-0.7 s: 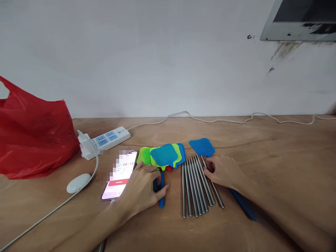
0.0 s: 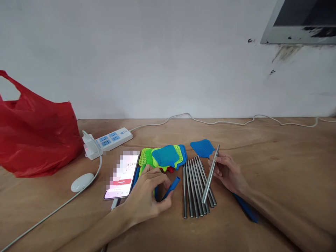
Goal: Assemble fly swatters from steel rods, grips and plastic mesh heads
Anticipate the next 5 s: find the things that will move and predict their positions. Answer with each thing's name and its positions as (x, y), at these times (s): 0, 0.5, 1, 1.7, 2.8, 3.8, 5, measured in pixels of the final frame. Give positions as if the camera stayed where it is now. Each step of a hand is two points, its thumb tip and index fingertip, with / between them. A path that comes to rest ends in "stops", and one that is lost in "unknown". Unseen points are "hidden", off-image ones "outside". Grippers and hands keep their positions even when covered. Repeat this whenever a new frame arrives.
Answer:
steel rod: (211, 174) (206, 164) (209, 163) (201, 174) (217, 170) (206, 192) (207, 189)
blue grip: (171, 188) (171, 189) (168, 182) (173, 186) (234, 207) (250, 214) (248, 211)
blue mesh head: (165, 155) (165, 155) (165, 155) (165, 155) (168, 166) (169, 165) (166, 164)
left hand: (170, 191)/(167, 195) (173, 190)/(173, 191) (171, 182)/(170, 183) (176, 189)/(178, 187) (171, 182)/(165, 157) (172, 179)/(163, 156) (160, 163)/(159, 149)
right hand: (214, 157)/(216, 165) (215, 155)/(216, 164) (216, 160)/(216, 165) (202, 171)/(203, 184) (209, 153)/(205, 166) (194, 185)/(189, 196) (194, 182)/(189, 194)

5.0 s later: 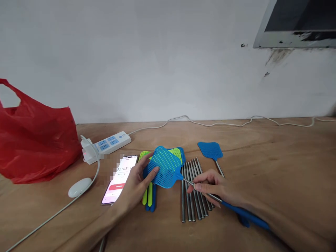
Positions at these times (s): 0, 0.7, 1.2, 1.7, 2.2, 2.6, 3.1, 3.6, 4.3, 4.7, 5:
steel rod: (204, 191) (201, 191) (202, 179) (188, 174) (184, 178) (184, 189) (189, 176) (184, 184) (184, 183) (222, 177) (220, 179)
blue grip: (245, 213) (243, 218) (196, 221) (166, 190) (163, 193) (164, 202) (162, 196) (163, 199) (162, 198) (234, 223) (234, 221)
blue mesh head: (164, 167) (167, 168) (213, 143) (225, 154) (221, 158) (226, 168) (234, 145) (221, 159) (220, 159) (215, 134) (207, 140)
left hand: (158, 166)/(157, 152) (163, 173)/(158, 152) (161, 169)/(161, 177) (174, 190)/(167, 200) (172, 193)/(167, 200) (179, 198)/(168, 210) (175, 192)/(164, 205) (177, 194)/(168, 207) (178, 194)/(168, 207) (172, 187)/(176, 188) (159, 174)/(156, 179)
right hand: (191, 185)/(187, 197) (191, 183)/(187, 193) (206, 160)/(205, 167) (205, 162)/(201, 164) (201, 168)/(198, 169) (196, 180)/(193, 182) (212, 156)/(213, 159) (201, 170)/(195, 171) (203, 168)/(194, 174) (215, 154)/(214, 165) (211, 153)/(216, 167)

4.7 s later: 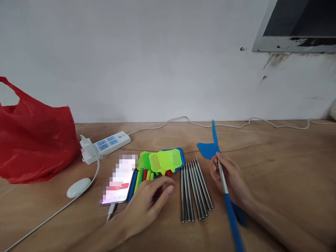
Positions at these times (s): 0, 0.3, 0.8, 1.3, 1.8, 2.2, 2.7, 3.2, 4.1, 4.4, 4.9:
steel rod: (223, 178) (220, 180) (212, 180) (214, 186) (214, 186) (214, 186) (214, 186) (214, 186) (214, 186) (214, 186) hidden
blue grip: (234, 223) (233, 222) (229, 214) (229, 218) stops
blue mesh head: (215, 136) (207, 142) (199, 154) stops
steel rod: (206, 184) (206, 184) (206, 184) (206, 184) (210, 187) (210, 185) (206, 164) (199, 168) (197, 175) (199, 177) (206, 165)
lime green grip: (152, 177) (152, 177) (152, 177) (152, 177) (156, 191) (155, 192) (166, 187) (168, 188) (172, 192) (175, 194) (193, 192)
left hand: (172, 188)/(176, 189) (159, 175)/(156, 180) (154, 175)/(145, 185) (154, 178)/(147, 187) (155, 182)/(148, 190) (154, 185)/(147, 191) (164, 191)/(162, 195) (168, 192)/(168, 194) (174, 197)/(173, 195) (176, 201)/(174, 198) (173, 196)/(174, 195)
right hand: (214, 155)/(213, 166) (210, 154)/(215, 169) (207, 162)/(214, 169) (202, 175)/(209, 180) (206, 181)/(211, 184) (206, 178)/(213, 183) (204, 162)/(204, 165) (205, 163)/(204, 167) (197, 175)/(193, 177) (195, 182)/(189, 183) (206, 161)/(202, 170)

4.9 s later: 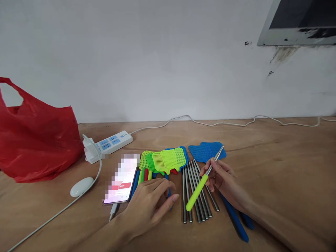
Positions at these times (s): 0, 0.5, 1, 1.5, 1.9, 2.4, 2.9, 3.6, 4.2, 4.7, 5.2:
steel rod: (213, 165) (212, 166) (213, 169) (212, 170) (211, 170) (211, 170) (211, 170) (210, 174) (206, 200) (205, 200) (207, 192)
lime green grip: (197, 193) (204, 195) (223, 205) (232, 207) (233, 208) (234, 208) (234, 208) (233, 211) (251, 223) (250, 222) (251, 217)
lime green mesh head: (172, 159) (172, 159) (172, 159) (172, 159) (172, 159) (173, 168) (175, 184) (175, 187) (169, 172) (167, 171) (165, 169)
lime green mesh head: (159, 162) (159, 162) (159, 162) (159, 162) (159, 162) (160, 161) (165, 167) stops
left hand: (176, 195)/(176, 194) (174, 194)/(170, 199) (171, 192)/(166, 199) (169, 182)/(170, 169) (174, 192)/(177, 171) (170, 187)/(175, 174) (175, 193)/(177, 175) (177, 210)/(177, 174) (174, 188)/(168, 164) (170, 182)/(165, 160) (161, 171)/(157, 153)
right hand: (210, 160)/(205, 170) (210, 158)/(206, 168) (206, 160)/(205, 169) (204, 162)/(202, 173) (205, 162)/(203, 173) (204, 162)/(201, 173) (204, 162)/(200, 173) (201, 165)/(197, 173) (199, 203)/(192, 215) (196, 201)/(197, 211) (197, 193)/(197, 204)

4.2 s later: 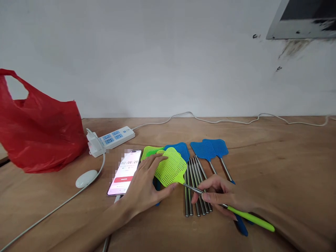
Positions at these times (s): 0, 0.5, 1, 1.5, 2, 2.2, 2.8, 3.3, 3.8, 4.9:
steel rod: (206, 195) (205, 194) (207, 187) (209, 191) (218, 180) (207, 176) (190, 181) (190, 183) (194, 174) (194, 175)
lime green grip: (251, 218) (250, 216) (251, 212) (251, 216) (250, 224) (196, 216) (176, 192) (170, 197) (172, 190) (170, 194)
lime green mesh head: (171, 167) (168, 165) (167, 164) (170, 166) (191, 142) (219, 139) (225, 154) (224, 159) (234, 146) (233, 143)
left hand: (175, 183)/(169, 159) (171, 176)/(167, 156) (162, 165)/(159, 148) (165, 170)/(161, 148) (162, 162)/(159, 145) (166, 166)/(168, 158) (182, 193)/(181, 191) (181, 194)/(177, 202) (181, 188)/(178, 195) (184, 195)/(183, 189)
right hand: (199, 197)/(193, 208) (197, 195)/(197, 205) (198, 188)/(197, 198) (197, 186)/(193, 199) (205, 163)/(202, 171) (210, 158)/(207, 163) (202, 170)/(199, 170) (201, 173)/(199, 174) (214, 157)/(212, 157) (214, 156)/(209, 159)

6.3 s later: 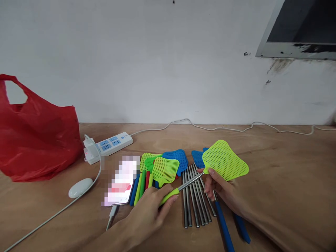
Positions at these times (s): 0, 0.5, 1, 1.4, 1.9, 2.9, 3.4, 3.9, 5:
assembled blue fly swatter: (206, 150) (206, 150) (206, 150) (206, 150) (206, 150) (210, 163) stops
steel rod: (215, 195) (215, 195) (215, 195) (215, 195) (213, 188) (206, 168) stops
blue grip: (224, 227) (224, 227) (224, 227) (224, 227) (225, 226) (228, 212) (226, 209) stops
steel rod: (191, 181) (192, 184) (222, 187) (221, 187) (217, 183) (209, 166) stops
lime green grip: (169, 196) (172, 199) (239, 225) (236, 224) (234, 224) (236, 215) (234, 213) stops
lime green mesh head: (225, 160) (228, 163) (205, 147) (207, 155) (207, 159) (200, 153) stops
steel rod: (206, 193) (206, 193) (206, 193) (206, 193) (206, 193) (206, 193) (204, 189) (209, 190) (214, 168)
lime green grip: (151, 181) (151, 181) (151, 181) (151, 181) (151, 181) (151, 181) (151, 181) (150, 202) (168, 192)
left hand: (175, 196)/(172, 205) (181, 197)/(175, 210) (177, 199)/(178, 205) (176, 198)/(177, 205) (175, 198)/(175, 207) (163, 182)/(166, 175) (152, 173)/(153, 169) (150, 180)/(154, 171) (174, 191)/(177, 191)
right hand: (209, 169)/(200, 173) (205, 172)/(198, 177) (209, 161)/(221, 178) (210, 166)/(221, 178) (211, 180)/(218, 175) (206, 178)/(210, 185) (203, 181)/(211, 187) (204, 184)/(212, 189) (212, 166)/(210, 170)

